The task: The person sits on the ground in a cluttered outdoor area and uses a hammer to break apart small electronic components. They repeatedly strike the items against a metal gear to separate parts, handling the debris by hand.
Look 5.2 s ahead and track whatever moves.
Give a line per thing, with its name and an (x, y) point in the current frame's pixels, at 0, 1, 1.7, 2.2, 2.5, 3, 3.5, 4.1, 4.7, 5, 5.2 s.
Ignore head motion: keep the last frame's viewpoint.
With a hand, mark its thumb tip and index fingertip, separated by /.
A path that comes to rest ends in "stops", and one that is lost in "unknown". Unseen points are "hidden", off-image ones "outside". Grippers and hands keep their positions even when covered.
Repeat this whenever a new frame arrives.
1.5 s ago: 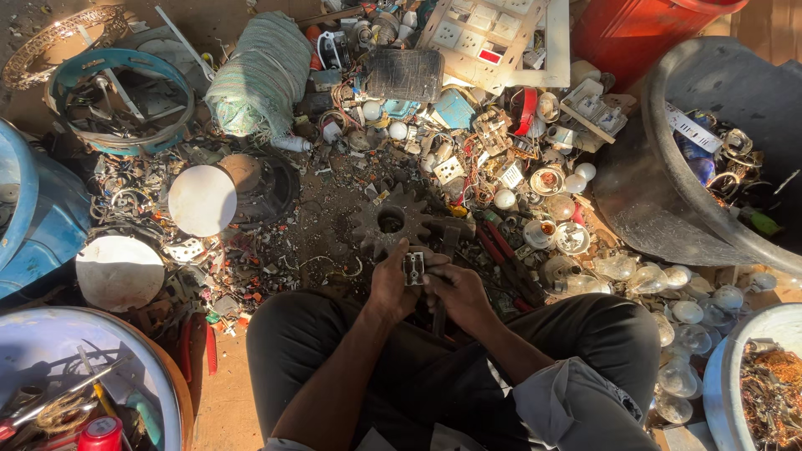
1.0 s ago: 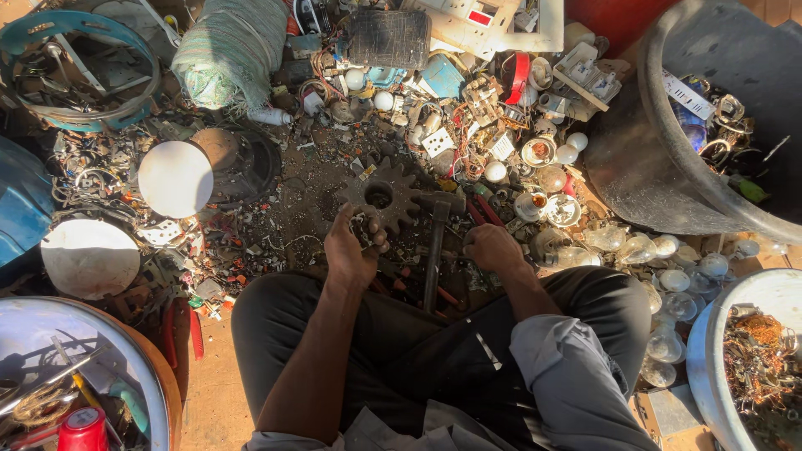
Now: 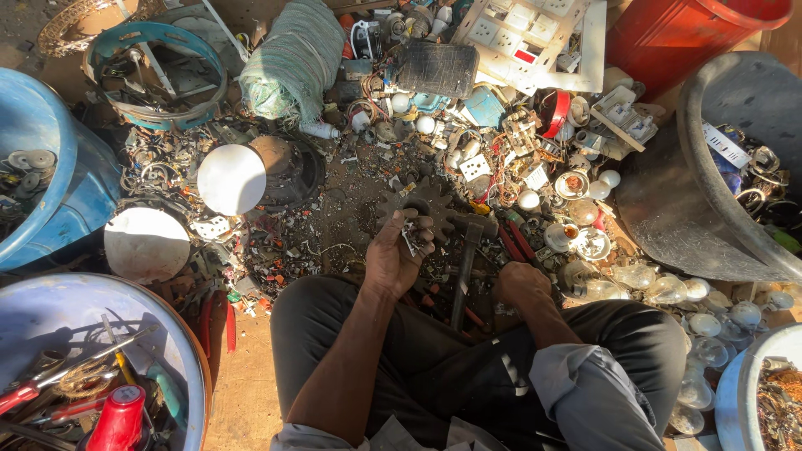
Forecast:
small white electrical socket piece: (410, 241) (415, 241) (417, 240) (424, 246) (425, 249) (427, 252) stops
green-handled screwdriver: hidden (452, 256) (451, 254) (451, 262) (451, 268) (451, 272) (457, 272) (456, 271) (457, 264) stops
left hand: (395, 212)/(413, 215) (404, 220)/(419, 227) (395, 210)/(433, 222) (410, 214)/(449, 227) (414, 216)/(451, 237) (416, 221)/(448, 237) (417, 221)/(446, 230) (424, 220)/(451, 233) (419, 219)/(450, 236) stops
right hand: (499, 286)/(512, 281) (465, 263)/(463, 253) (464, 262)/(462, 253) (459, 262)/(454, 261) (458, 268)/(454, 280) (450, 277)/(449, 264) (451, 275)/(455, 265) (451, 274)/(458, 266) (454, 280)/(463, 259) (456, 277)/(461, 260) (457, 274)/(464, 255)

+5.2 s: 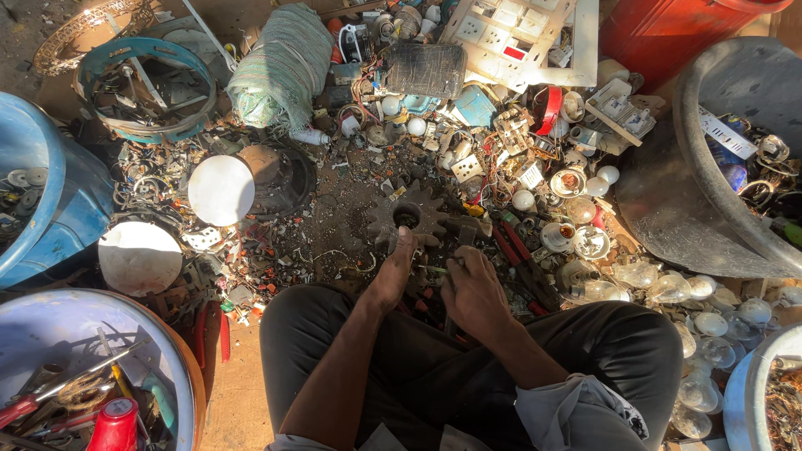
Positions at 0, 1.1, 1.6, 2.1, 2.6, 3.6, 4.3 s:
small white electrical socket piece: (415, 266) (413, 266) (422, 269) (427, 271) (429, 273) (433, 271) (416, 261)
green-handled screwdriver: (446, 273) (443, 271) (449, 276) (445, 274) (474, 256) (465, 256) hidden
left hand: (399, 227)/(437, 246) (393, 226)/(437, 245) (401, 231)/(435, 246) (419, 240)/(439, 256) (433, 244)/(439, 254) (439, 256)/(441, 257) (409, 235)/(440, 235)
right hand: (444, 283)/(449, 263) (445, 281)/(448, 260) (435, 279)/(439, 269) (433, 278)/(437, 270) (453, 260)/(449, 260) (450, 261)/(443, 264) (797, 324)/(800, 321)

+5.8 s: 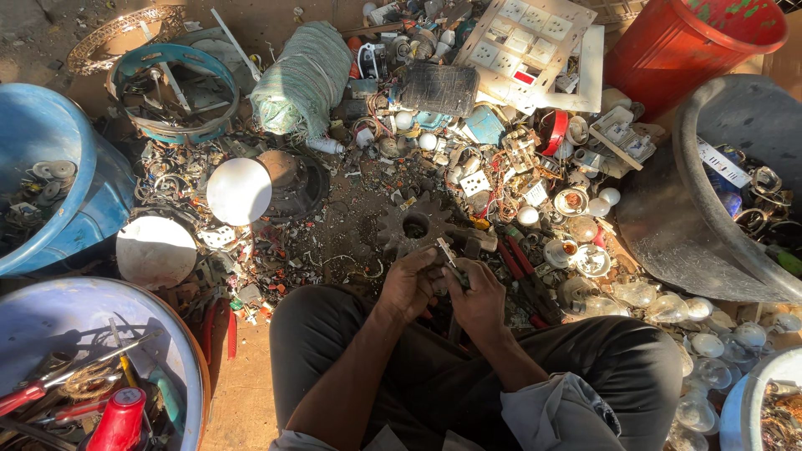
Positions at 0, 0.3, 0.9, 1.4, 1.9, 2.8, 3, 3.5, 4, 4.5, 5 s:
small white electrical socket piece: (445, 253) (464, 241) (420, 264) (412, 258) (420, 263) (426, 270) (427, 270) (423, 268) stops
green-handled screwdriver: (456, 273) (501, 256) (453, 276) (442, 285) (445, 289) (451, 283) stops
left hand: (428, 249)/(439, 251) (366, 230)/(413, 233) (406, 236)/(433, 249) (405, 238)/(423, 254) (415, 241)/(435, 264) (425, 251)/(440, 269) (425, 250)/(441, 267) (420, 249)/(437, 263) (418, 246)/(437, 262) stops
right hand: (446, 272)/(455, 262) (472, 259)/(470, 255) (433, 277)/(435, 289) (443, 288)/(443, 273) (444, 289)/(444, 277) (444, 291)/(449, 272) (447, 290)/(447, 290) (444, 289)/(451, 281) (445, 294)/(453, 280) (444, 293)/(454, 276) (443, 285)/(451, 274)

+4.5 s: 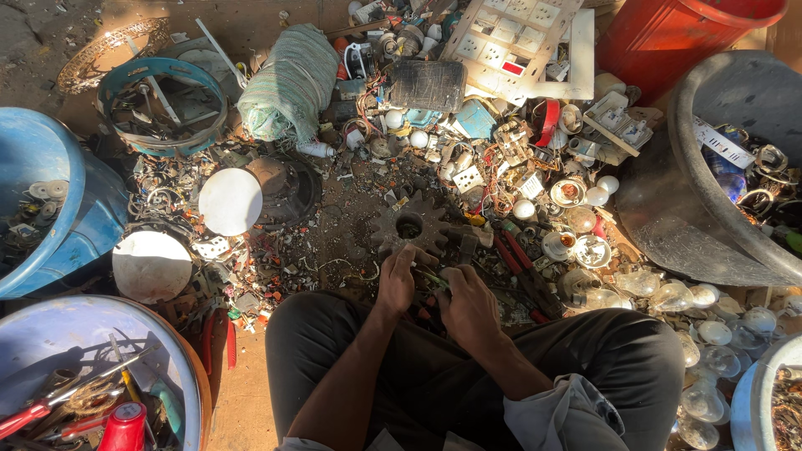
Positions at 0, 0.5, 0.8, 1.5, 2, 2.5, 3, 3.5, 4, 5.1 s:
green-handled screwdriver: (439, 282) (439, 281) (438, 283) (441, 280) (441, 278) (441, 280) (437, 279) (457, 264) (461, 260) (475, 272)
left hand: (404, 245)/(426, 259) (404, 246)/(427, 260) (403, 245)/(426, 259) (404, 244)/(428, 258) (403, 245)/(426, 258) (391, 245)/(417, 254) (397, 242)/(424, 258) (425, 250)/(432, 258) (413, 249)/(417, 252) (411, 247)/(426, 252)
right hand: (437, 293)/(446, 275) (435, 285)/(443, 274) (432, 297)/(450, 270) (436, 297)/(447, 268) (440, 285)/(444, 269) (444, 290)/(449, 274) (426, 283)/(431, 274) (439, 269)/(436, 272) (444, 266)/(437, 264) (462, 270)/(451, 264)

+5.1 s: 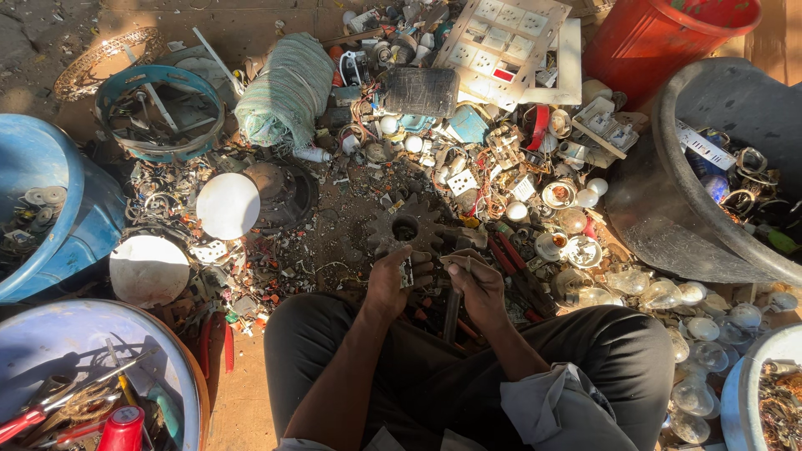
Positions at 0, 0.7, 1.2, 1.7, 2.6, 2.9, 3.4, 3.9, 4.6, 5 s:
small white electrical socket piece: (406, 271) (401, 268) (424, 278) (408, 272) (403, 263) (405, 263) (401, 265) (402, 265) (409, 261) (416, 271)
green-handled screwdriver: (469, 271) (488, 259) (455, 268) (468, 261) (678, 271) (583, 276) (437, 283) stops
left hand: (406, 247)/(420, 252) (400, 245)/(412, 251) (436, 266)/(439, 262) (413, 248)/(414, 251) (392, 239)/(418, 243) (398, 237)/(421, 248) (392, 240)/(409, 255) (396, 240)/(412, 255) (402, 240)/(423, 261) (412, 247)/(429, 269)
right hand: (456, 269)/(445, 263) (475, 262)/(463, 258) (441, 277)/(433, 273) (457, 263)/(448, 260) (675, 276)/(673, 281) (764, 329)/(748, 325) (439, 290)/(437, 271) (435, 292)/(432, 273) (436, 294)/(434, 274) (441, 288)/(434, 288)

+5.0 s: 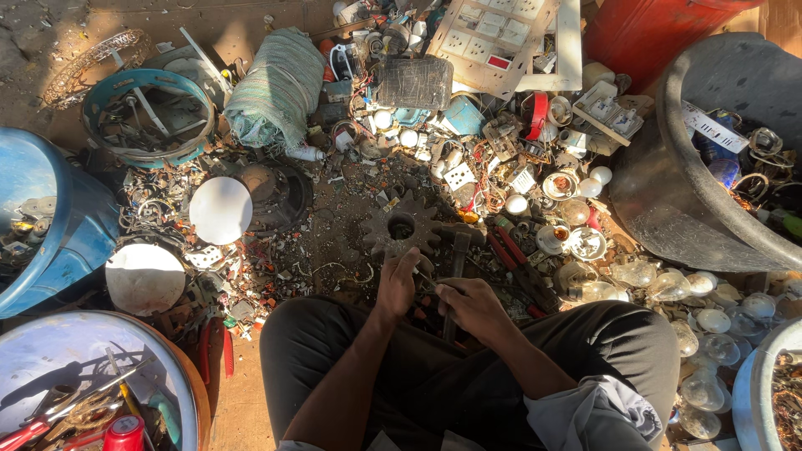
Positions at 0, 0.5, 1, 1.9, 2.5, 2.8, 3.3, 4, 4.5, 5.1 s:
small white electrical socket piece: (415, 272) (421, 277) (418, 273) (419, 268) (419, 268) (416, 268) (419, 269) (421, 263) (435, 273) (410, 268)
green-handled screwdriver: (441, 287) (443, 291) (445, 291) (444, 286) (452, 282) (450, 284) (452, 284) (470, 264) (451, 272) (479, 261)
left hand: (410, 248)/(428, 269) (414, 255)/(431, 270) (405, 249)/(434, 265) (407, 250)/(433, 259) (416, 257)/(422, 252) (412, 254)/(419, 253) (415, 255)/(419, 257) (413, 254)/(419, 254) (441, 266)/(450, 261) (400, 246)/(416, 255)
right hand: (441, 289)/(434, 289) (437, 298)/(439, 282) (437, 297)/(440, 288) (442, 294)/(449, 282) (448, 286)/(448, 278) (443, 290)/(444, 280) (447, 292)/(456, 286) (451, 277)/(451, 269) (446, 278)/(452, 281) (464, 267)/(452, 268)

